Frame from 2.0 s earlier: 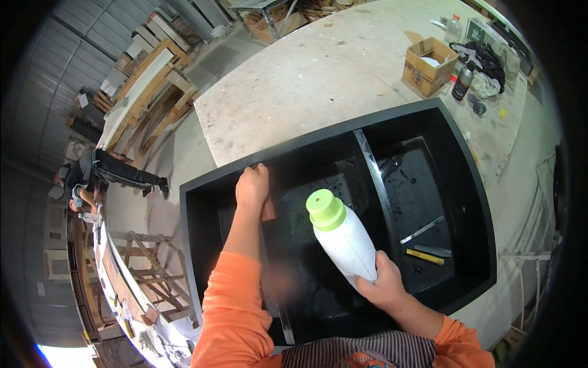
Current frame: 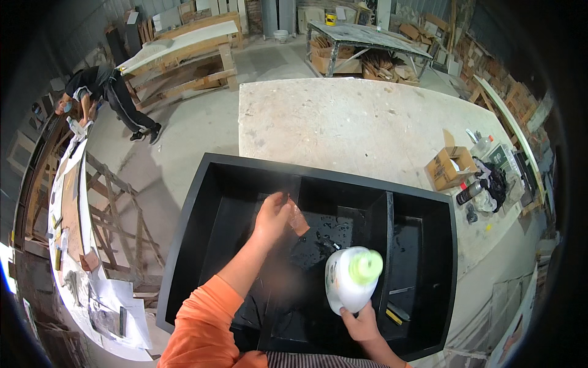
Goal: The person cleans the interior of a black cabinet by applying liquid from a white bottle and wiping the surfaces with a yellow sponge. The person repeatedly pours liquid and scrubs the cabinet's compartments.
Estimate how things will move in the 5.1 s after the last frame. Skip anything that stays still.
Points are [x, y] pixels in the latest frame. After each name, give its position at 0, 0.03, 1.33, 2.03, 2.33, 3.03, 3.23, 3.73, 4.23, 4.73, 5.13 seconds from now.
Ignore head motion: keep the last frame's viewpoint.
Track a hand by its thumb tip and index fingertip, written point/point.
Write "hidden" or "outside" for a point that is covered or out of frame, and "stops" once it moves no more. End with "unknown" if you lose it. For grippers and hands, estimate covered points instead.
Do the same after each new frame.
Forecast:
reddish-brown sandpaper strip: [297, 219] [297, 219] [300, 191] [297, 190] [299, 189] [296, 191] [299, 202] [359, 220] [354, 221] [340, 214] [347, 214]
left hand: [284, 201]/[284, 199] [282, 200]/[284, 199] [284, 185]/[283, 194] [283, 187]/[283, 195] [286, 185]/[286, 194] [281, 188]/[283, 196] [283, 197]/[284, 203] [299, 174]/[292, 187] [287, 200]/[288, 192] [294, 218]/[286, 198] [301, 207]/[286, 197]
right hand: [341, 311]/[355, 294] [340, 313]/[353, 294] [312, 196]/[312, 204] [306, 196]/[309, 204] [307, 196]/[309, 204] [309, 193]/[311, 202] [310, 207]/[315, 216] [362, 225]/[369, 224] [362, 228]/[367, 228] [356, 216]/[355, 213] [357, 215]/[355, 209]

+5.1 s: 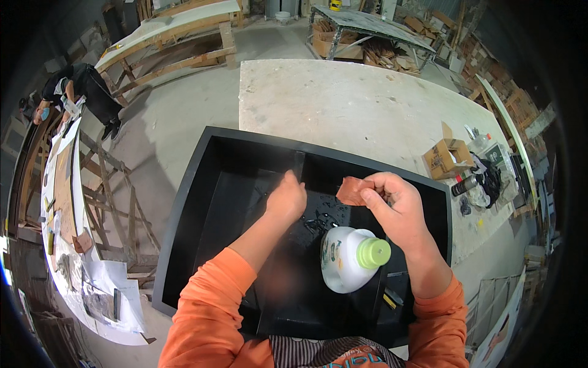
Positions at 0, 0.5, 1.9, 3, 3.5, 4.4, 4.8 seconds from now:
reddish-brown sandpaper strip: [354, 191] [280, 245] [276, 272] [290, 207] [278, 270] [282, 245] [268, 309]
left hand: [302, 185]/[286, 174] [251, 249]/[248, 239] [280, 270]/[265, 269] [292, 192]/[282, 199] [282, 255]/[272, 221] [280, 232]/[271, 222] [268, 294]/[249, 274]
right hand: [363, 193]/[362, 187] [298, 248]/[298, 245] [355, 323]/[356, 313] [361, 322]/[363, 311] [360, 320]/[363, 310] [365, 319]/[366, 309] [365, 319]/[368, 309]

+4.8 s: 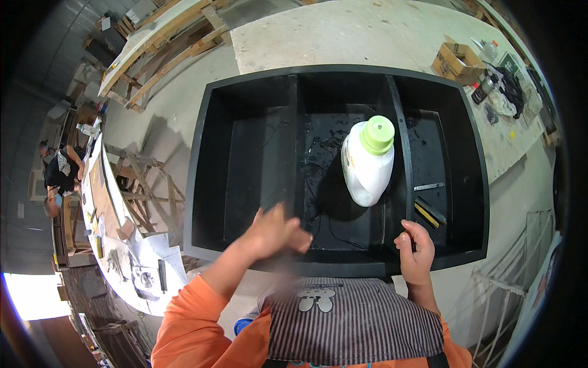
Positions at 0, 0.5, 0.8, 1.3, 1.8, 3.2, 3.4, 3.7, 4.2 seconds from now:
reddish-brown sandpaper strip: [300, 240] [301, 244] [300, 169] [291, 214] [288, 208] [292, 125] [293, 187] [286, 226] [267, 215]
left hand: [296, 222]/[277, 208] [298, 223]/[274, 203] [301, 154]/[269, 127] [288, 206]/[263, 167] [285, 203]/[262, 172] [289, 123]/[290, 127] [282, 181]/[288, 179] [265, 202]/[263, 196] [268, 228]/[268, 215]

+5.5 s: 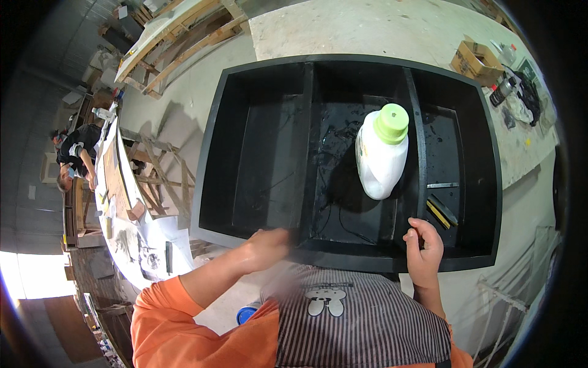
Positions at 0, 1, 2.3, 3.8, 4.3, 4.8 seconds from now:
reddish-brown sandpaper strip: hidden hidden [308, 75] [305, 200] [312, 163] [310, 135]
left hand: [283, 244]/[286, 242] [295, 246]/[283, 212] [331, 109]/[300, 84] [294, 238]/[298, 211] [301, 201]/[301, 179] [307, 167]/[301, 147]

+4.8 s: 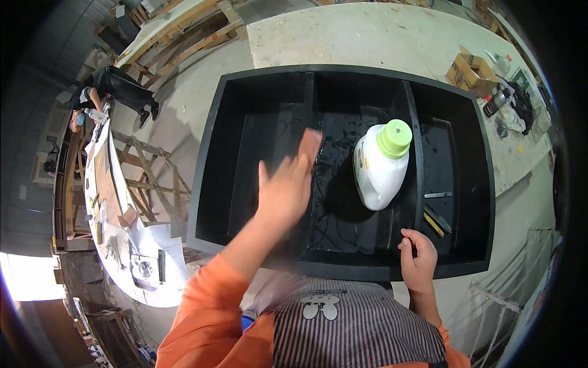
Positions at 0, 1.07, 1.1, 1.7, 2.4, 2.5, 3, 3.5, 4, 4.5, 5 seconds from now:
reddish-brown sandpaper strip: [310, 145] [308, 97] [307, 89] [312, 82] [313, 86] [314, 94] [311, 84] [311, 95] [310, 85] [311, 95] [311, 88]
left hand: [305, 178]/[300, 157] [320, 130]/[307, 103] [320, 116]/[306, 92] [330, 114]/[310, 85] [332, 105]/[315, 81] [331, 107]/[315, 86] [326, 100]/[310, 82] [330, 104]/[311, 87] [330, 102]/[310, 83] [332, 107]/[312, 88] [328, 102]/[307, 86]
right hand: [405, 241]/[405, 233] [404, 243]/[403, 236] [404, 244]/[403, 236] [405, 245]/[404, 241] [406, 244]/[405, 242] [406, 245]/[405, 242] [406, 247]/[405, 239] [406, 250]/[407, 245] [407, 245]/[406, 242] [405, 245]/[404, 238] [405, 244]/[404, 238]

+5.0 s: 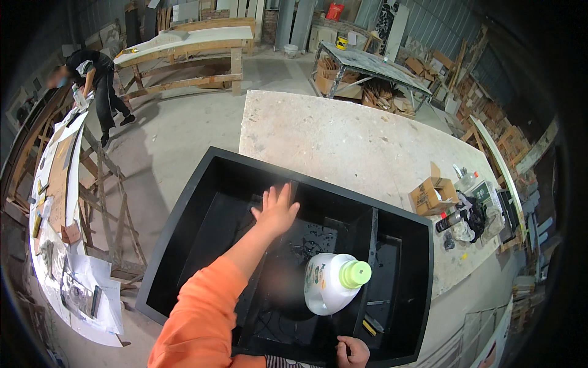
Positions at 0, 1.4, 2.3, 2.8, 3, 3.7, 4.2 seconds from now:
reddish-brown sandpaper strip: [288, 190] [288, 187] [256, 283] [285, 189] [280, 203] [276, 180] [238, 300]
left hand: [299, 208]/[284, 185] [286, 217]/[286, 186] [249, 310]/[258, 292] [278, 212]/[283, 198] [271, 228]/[277, 214] [275, 198]/[270, 174] [242, 321]/[236, 293]
right hand: [342, 342]/[341, 337] [334, 344]/[335, 340] [331, 347]/[330, 344] [331, 347]/[330, 344] [333, 347]/[331, 344] [335, 345]/[334, 341] [336, 342]/[336, 339]

